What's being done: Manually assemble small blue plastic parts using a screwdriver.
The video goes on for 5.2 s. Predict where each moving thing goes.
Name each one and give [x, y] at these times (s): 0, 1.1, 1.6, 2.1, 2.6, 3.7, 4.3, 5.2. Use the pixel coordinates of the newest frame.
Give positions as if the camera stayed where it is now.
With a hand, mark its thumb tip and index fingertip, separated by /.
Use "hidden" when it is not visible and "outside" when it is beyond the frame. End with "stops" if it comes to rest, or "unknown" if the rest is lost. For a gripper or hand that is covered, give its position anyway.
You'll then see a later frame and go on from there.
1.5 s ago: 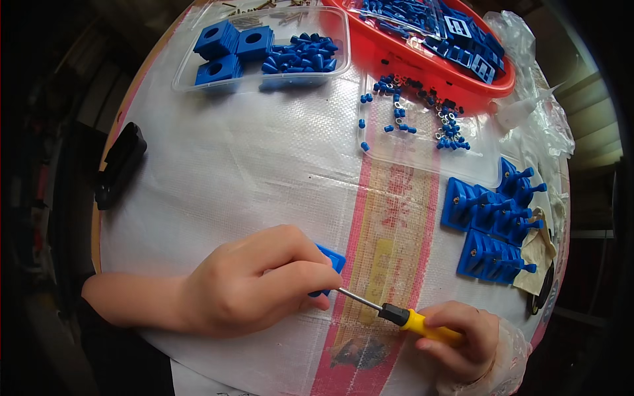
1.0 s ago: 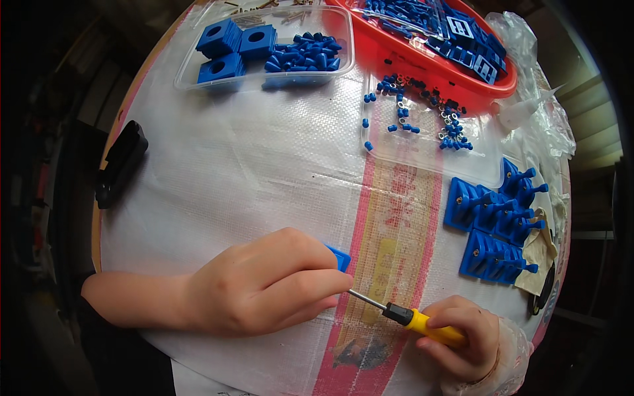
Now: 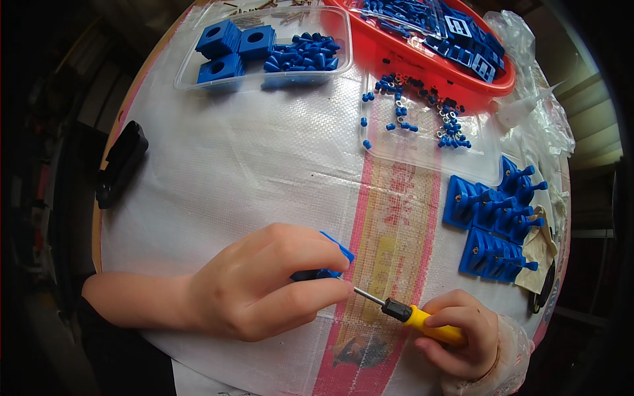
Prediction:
blue square plastic bracket: [332, 257] [324, 265] [334, 271] [333, 268] stops
left hand: [321, 296]/[342, 288] [315, 294]/[337, 290] [319, 293]/[341, 282] [318, 294]/[339, 283] [320, 296]/[338, 277] [319, 285]/[317, 281] [319, 285]/[309, 281] [322, 294]/[318, 275]
right hand: [416, 343]/[427, 321] [423, 334]/[422, 323] [427, 334]/[429, 319] [425, 341]/[428, 325] [432, 343]/[418, 332] [427, 341]/[418, 325] unknown

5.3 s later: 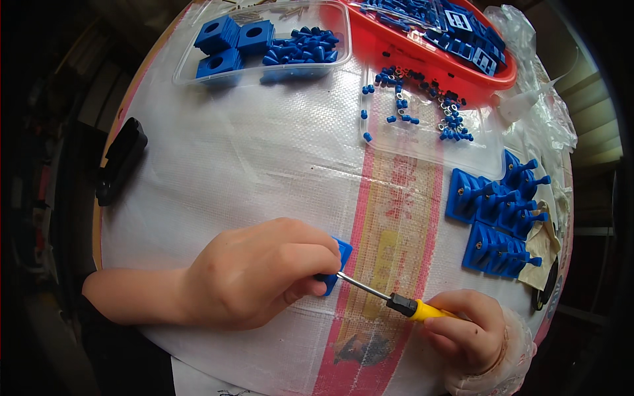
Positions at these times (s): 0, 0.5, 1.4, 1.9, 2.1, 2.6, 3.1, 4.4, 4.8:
left hand: [326, 286]/[326, 260] [323, 282]/[329, 257] [320, 275]/[333, 258] [306, 272]/[342, 243] [303, 272]/[346, 251] [301, 282]/[346, 264] [314, 290]/[342, 296] [311, 299]/[316, 308] [309, 295]/[317, 306]

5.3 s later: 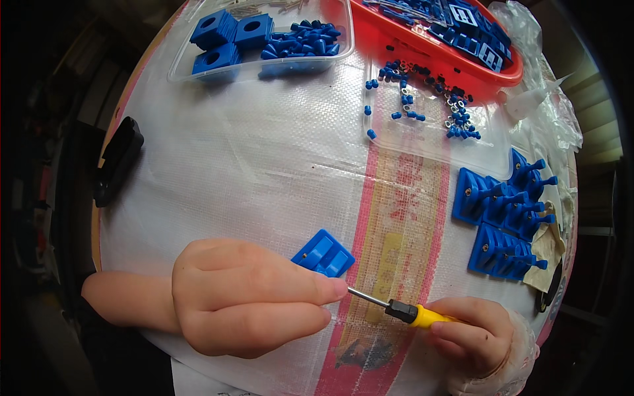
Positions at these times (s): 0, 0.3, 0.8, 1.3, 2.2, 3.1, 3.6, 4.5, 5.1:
yellow-handled screwdriver: [406, 313] [407, 312] [408, 311] [408, 315] [412, 315] [417, 308] stops
left hand: [309, 302]/[315, 318] [307, 302]/[316, 316] [307, 302]/[316, 316] [309, 304]/[313, 316] [309, 301]/[320, 316] [313, 298]/[324, 309] stops
right hand: [427, 341]/[430, 331] [438, 339]/[430, 321] [435, 339]/[438, 319] [429, 342]/[434, 332] [434, 342]/[427, 328] [449, 330]/[437, 318] [444, 332]/[435, 322] [439, 336]/[431, 330] [442, 338]/[455, 321]

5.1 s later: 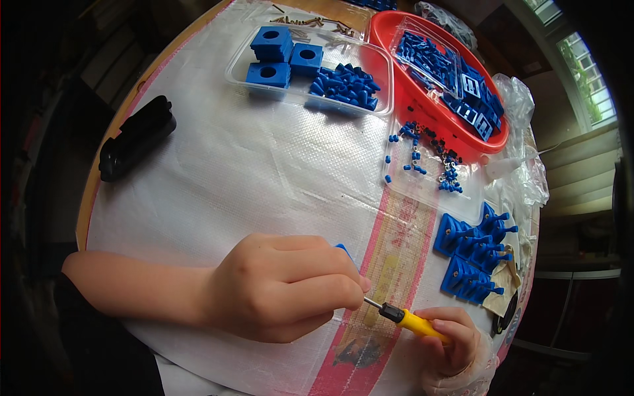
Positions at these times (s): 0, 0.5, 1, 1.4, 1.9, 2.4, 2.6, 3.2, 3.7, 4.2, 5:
right hand: [417, 339]/[431, 322] [416, 334]/[420, 328] [415, 339]/[414, 329] [415, 337]/[415, 328] [417, 336]/[420, 327] [419, 337]/[425, 327] [422, 334]/[429, 334] [421, 336]/[431, 335] [417, 331]/[423, 326] [419, 343]/[411, 334] [415, 336]/[403, 328]

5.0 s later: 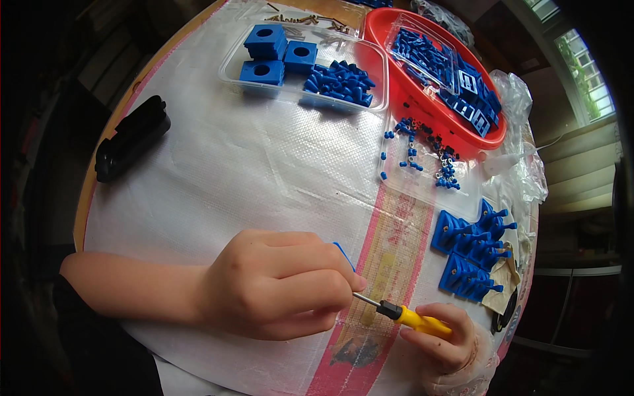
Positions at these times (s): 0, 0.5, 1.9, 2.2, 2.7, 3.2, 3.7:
blue square plastic bracket: [342, 258] [342, 258] [330, 275] [325, 236] [333, 283] [327, 275] [330, 281]
left hand: [333, 302]/[335, 302] [336, 299]/[336, 294] [336, 283]/[362, 271] [307, 247]/[346, 245] [328, 275]/[360, 270] [334, 278]/[368, 274] [330, 275]/[365, 276]

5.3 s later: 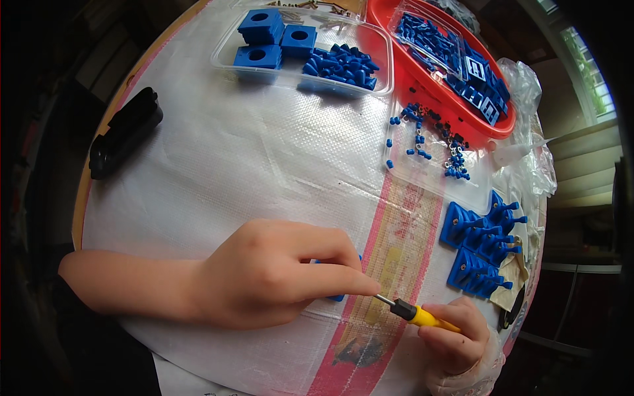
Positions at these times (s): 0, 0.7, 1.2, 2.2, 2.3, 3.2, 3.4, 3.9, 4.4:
blue square plastic bracket: [336, 277] [336, 281] [336, 282] [337, 282] [337, 283] [338, 288] [339, 290] [337, 286] [339, 284]
right hand: [420, 339]/[417, 324] [420, 337]/[422, 329] [420, 344]/[414, 331] [426, 340]/[421, 326] [423, 341]/[420, 331] [418, 335]/[420, 325] [418, 334]/[425, 328] [420, 336]/[435, 330] [421, 342]/[429, 323]

